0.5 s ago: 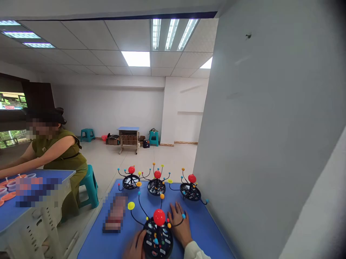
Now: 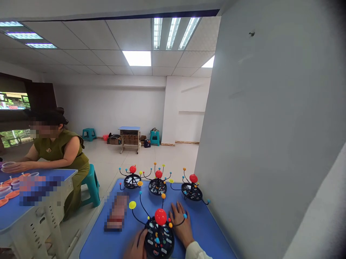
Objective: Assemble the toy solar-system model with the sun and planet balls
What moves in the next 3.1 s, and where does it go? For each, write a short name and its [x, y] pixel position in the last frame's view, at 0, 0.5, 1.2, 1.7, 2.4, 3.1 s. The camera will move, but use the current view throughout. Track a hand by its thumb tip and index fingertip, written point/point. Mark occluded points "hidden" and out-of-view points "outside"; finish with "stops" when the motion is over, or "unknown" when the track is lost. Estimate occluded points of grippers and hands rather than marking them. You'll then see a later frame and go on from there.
black solar-system model with red sun: [159, 232] [160, 232] [160, 231] [158, 228] [157, 225] [156, 224]
left hand: [136, 250]/[146, 230] [137, 248]/[148, 229] [148, 258]/[150, 235] unknown

